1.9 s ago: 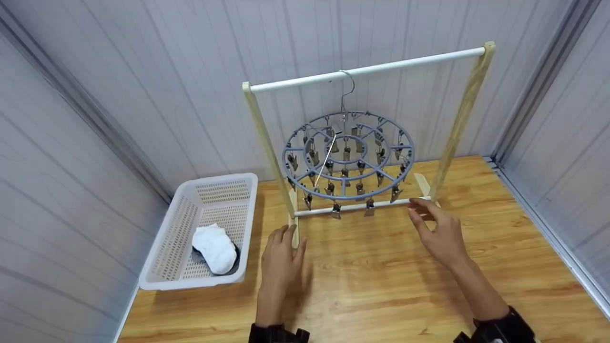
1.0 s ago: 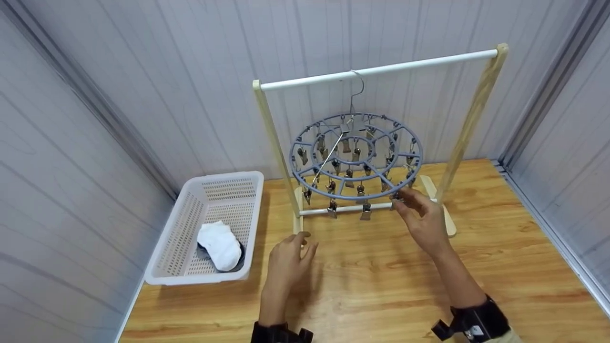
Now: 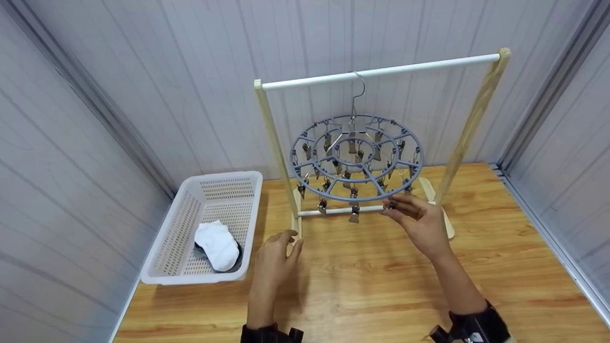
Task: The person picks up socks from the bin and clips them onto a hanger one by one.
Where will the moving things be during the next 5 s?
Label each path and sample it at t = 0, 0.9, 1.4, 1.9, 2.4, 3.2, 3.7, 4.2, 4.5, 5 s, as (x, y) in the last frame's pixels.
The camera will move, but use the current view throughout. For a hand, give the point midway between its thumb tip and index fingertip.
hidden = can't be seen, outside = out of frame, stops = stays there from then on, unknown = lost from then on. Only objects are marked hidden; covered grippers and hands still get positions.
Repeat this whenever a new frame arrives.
left hand: (297, 235) (282, 232) (273, 230) (255, 222) (233, 212) (205, 223) (202, 229) stops

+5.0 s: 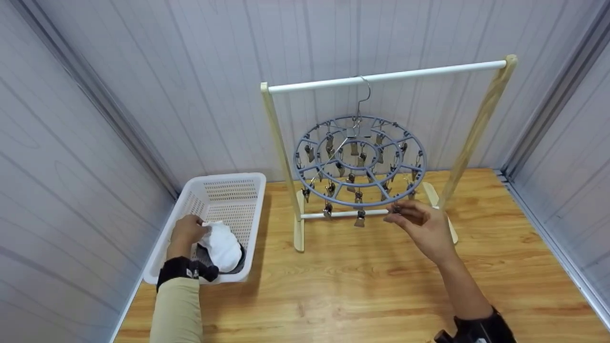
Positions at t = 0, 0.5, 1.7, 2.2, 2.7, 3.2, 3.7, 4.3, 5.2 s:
white sock: (222, 246) (221, 245) (225, 244) (227, 243) (228, 240) (232, 239) (244, 229) (251, 214) (310, 230)
left hand: (202, 228) (205, 221) (211, 221) (214, 223) (215, 215) (216, 218) (231, 215) (241, 210) (293, 223)

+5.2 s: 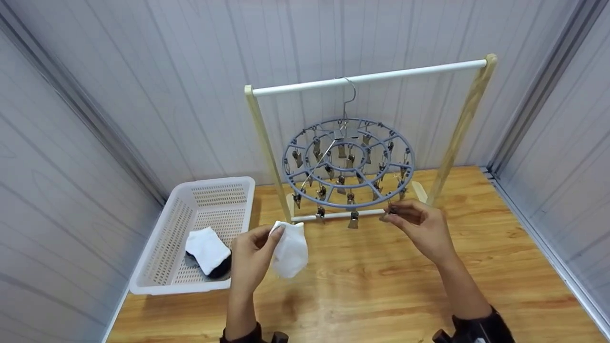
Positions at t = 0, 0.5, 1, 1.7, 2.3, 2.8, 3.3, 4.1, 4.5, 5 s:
white sock: (291, 250) (310, 251) (342, 249) (356, 249) (352, 251) (351, 250) (352, 252) (352, 254) (352, 254) (347, 252)
left hand: (281, 228) (305, 229) (335, 226) (350, 228) (347, 226) (349, 227) (351, 228) (352, 229) (351, 230) (347, 229)
right hand: (386, 210) (385, 212) (381, 214) (377, 217) (377, 219) (378, 222) (374, 224) (369, 228) (366, 224) (371, 216)

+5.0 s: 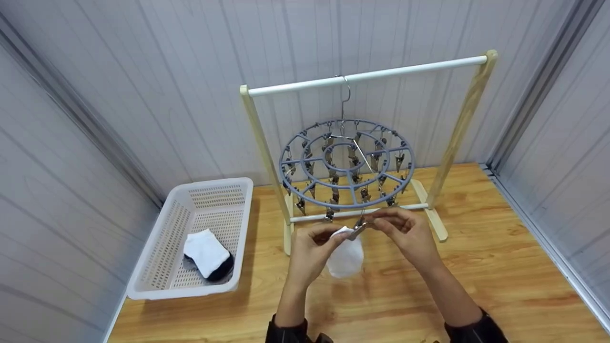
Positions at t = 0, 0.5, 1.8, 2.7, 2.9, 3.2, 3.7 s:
white sock: (346, 253) (339, 254) (335, 254) (341, 248) (342, 248) (341, 241) (333, 241)
left hand: (346, 230) (337, 229) (333, 229) (332, 232) (333, 233) (327, 234) (287, 228)
right hand: (370, 216) (387, 210) (372, 210) stops

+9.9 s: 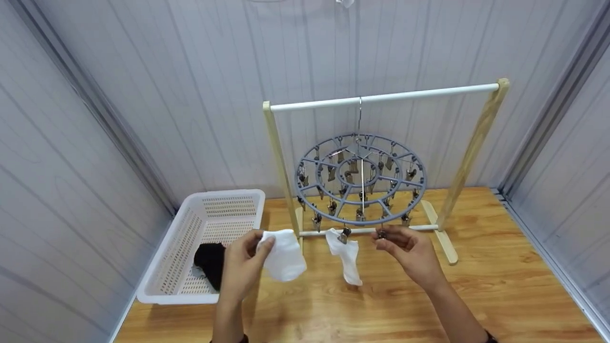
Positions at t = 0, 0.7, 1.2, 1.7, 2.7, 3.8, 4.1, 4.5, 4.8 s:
white sock: (283, 254) (323, 269) (347, 276) (360, 276) (366, 274) stops
left hand: (272, 238) (314, 253) (339, 257) (353, 258) (361, 258) (364, 254) stops

